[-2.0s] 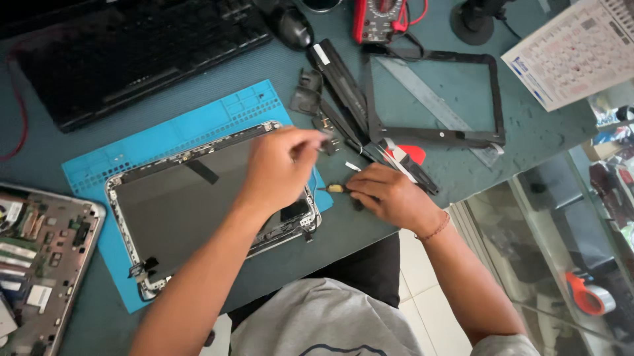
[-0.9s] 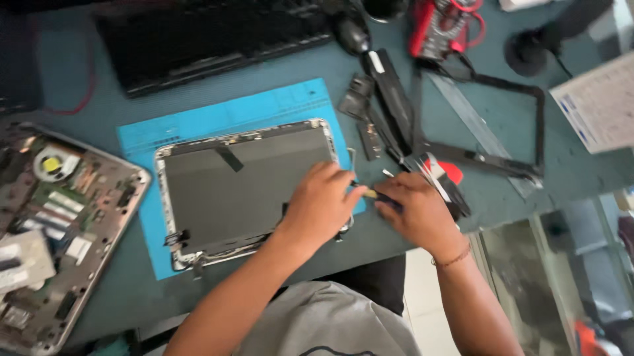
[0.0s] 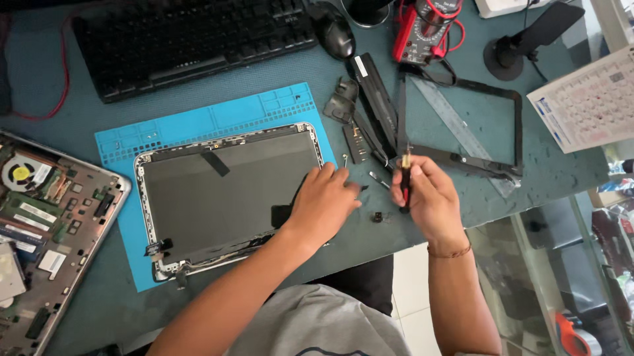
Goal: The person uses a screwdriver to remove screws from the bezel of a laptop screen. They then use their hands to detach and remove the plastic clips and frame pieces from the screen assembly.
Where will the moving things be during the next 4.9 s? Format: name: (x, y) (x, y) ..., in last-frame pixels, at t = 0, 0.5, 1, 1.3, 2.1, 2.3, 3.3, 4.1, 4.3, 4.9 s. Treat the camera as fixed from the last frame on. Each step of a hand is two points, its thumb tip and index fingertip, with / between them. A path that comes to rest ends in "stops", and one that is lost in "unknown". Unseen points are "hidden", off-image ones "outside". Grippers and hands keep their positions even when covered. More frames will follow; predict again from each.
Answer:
black and red screwdriver with yellow collar: (405, 178) (354, 185) (189, 131) (165, 126) (168, 127) (175, 128) (211, 144) (204, 150) (212, 153) (197, 132)
left hand: (357, 205)/(346, 195) (320, 183)/(319, 163) (93, 139)/(106, 128) (100, 147)/(109, 129) (120, 149)/(121, 130) (139, 148)/(128, 126) (171, 149)/(176, 136) (167, 159)/(169, 148) (162, 156)/(166, 147) (154, 155)/(153, 141)
right hand: (416, 167)/(400, 162) (353, 171)/(337, 171) (192, 136)/(173, 131) (170, 130)/(155, 128) (170, 134)/(155, 127) (177, 132)/(162, 122) (215, 146)/(195, 135) (205, 146)/(187, 132) (212, 157)/(200, 132) (201, 133)/(206, 112)

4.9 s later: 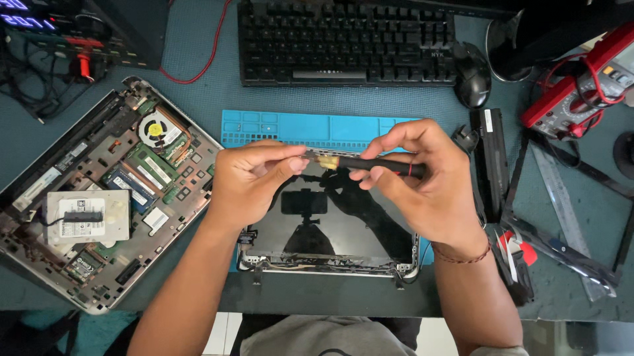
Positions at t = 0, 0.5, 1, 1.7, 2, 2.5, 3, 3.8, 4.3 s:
black and red screwdriver with yellow collar: (369, 165) (372, 165) (500, 166) (458, 168) (456, 166) (438, 180) (441, 175) (437, 176) (444, 174)
left hand: (301, 163)/(303, 149) (301, 164)/(305, 157) (346, 213)/(346, 214) (406, 229)/(413, 216) (410, 226)/(413, 216) (408, 227)/(413, 215) (403, 229)/(412, 216) stops
right hand: (372, 167)/(387, 150) (373, 169)/(397, 143) (515, 153)/(537, 150) (457, 159)/(468, 150) (453, 159)/(462, 150) (438, 176)/(442, 177) (452, 186)/(458, 175) (436, 164)/(466, 159) (445, 182)/(451, 161)

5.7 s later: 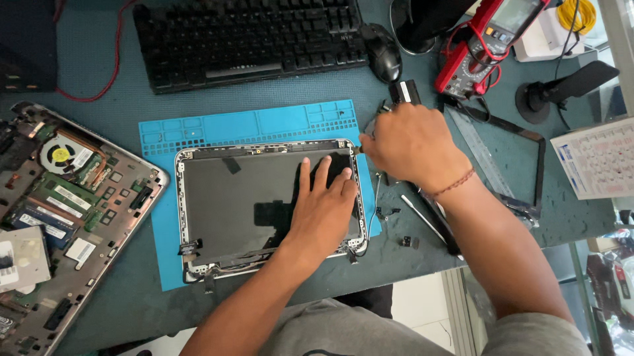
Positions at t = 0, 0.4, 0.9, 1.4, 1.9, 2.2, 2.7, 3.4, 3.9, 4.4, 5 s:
black and red screwdriver with yellow collar: (364, 147) (361, 148) (360, 150) (360, 153) (360, 151) (366, 148) (365, 148) (404, 110) (400, 135) (381, 139) (380, 138)
left hand: (342, 202)/(349, 186) (342, 205)/(349, 186) (343, 203)/(350, 188) (342, 206)/(348, 187) (344, 203)/(348, 185) (342, 202)/(349, 184) (342, 204)/(348, 186) (342, 194)/(348, 197) (355, 197)/(354, 197) stops
right hand: (370, 140)/(389, 135) (367, 144)/(383, 131) (368, 148)/(383, 138) (368, 152)/(382, 145) (366, 148)/(383, 144) (372, 150)/(379, 138) (374, 157)/(376, 138) (407, 101)/(422, 99) (409, 130)/(413, 128) (388, 133)/(391, 131) (381, 127)/(389, 128)

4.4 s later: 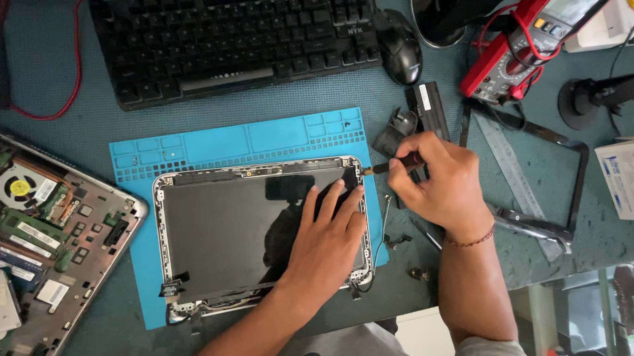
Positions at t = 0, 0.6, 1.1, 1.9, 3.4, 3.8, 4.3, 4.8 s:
black and red screwdriver with yellow collar: (390, 165) (389, 164) (388, 163) (374, 170) (386, 171) (378, 173) (376, 171) (374, 176)
right hand: (399, 158)/(403, 157) (390, 152)/(400, 153) (390, 149)/(402, 152) (359, 171)/(373, 165) (382, 181)/(414, 160) (380, 182)/(395, 165) (380, 182)/(389, 160) (368, 177)/(398, 166)

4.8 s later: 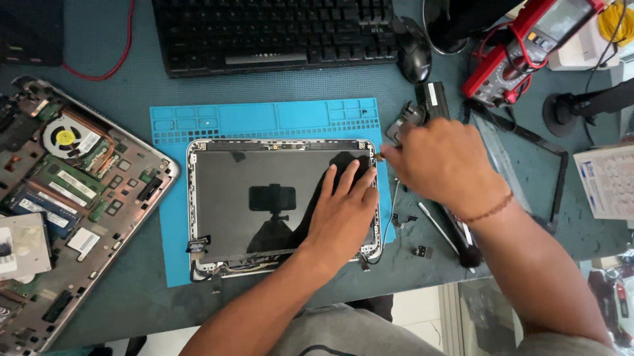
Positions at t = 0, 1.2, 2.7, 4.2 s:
black and red screwdriver with yellow collar: (392, 154) (392, 151) (446, 192) (449, 216)
left hand: (362, 211)/(369, 195) (366, 209)/(370, 195) (397, 195)/(387, 193) (393, 229)/(385, 210)
right hand: (388, 153)/(413, 146) (393, 158)/(401, 141) (473, 183)/(464, 182) (463, 215)/(467, 209)

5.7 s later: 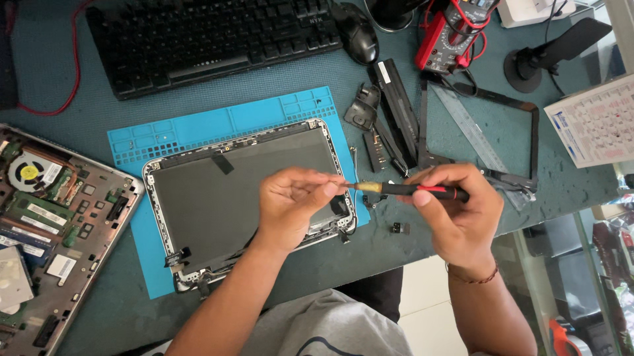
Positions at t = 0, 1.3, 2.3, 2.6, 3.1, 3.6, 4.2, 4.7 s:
black and red screwdriver with yellow collar: (408, 190) (395, 192) (405, 200) (405, 196) (385, 197) (374, 194) (367, 197) (359, 197)
left hand: (335, 189)/(328, 177) (328, 187)/(321, 175) (343, 200)/(349, 200) (345, 200)/(350, 201) (354, 235)/(360, 190) (342, 220)/(340, 187) stops
right hand: (418, 190)/(427, 187) (398, 200)/(405, 188) (417, 199)/(424, 202) (415, 196)/(412, 192) (384, 196)/(386, 193) (368, 197)/(377, 193) (364, 201)/(371, 196) (363, 198)/(378, 192)

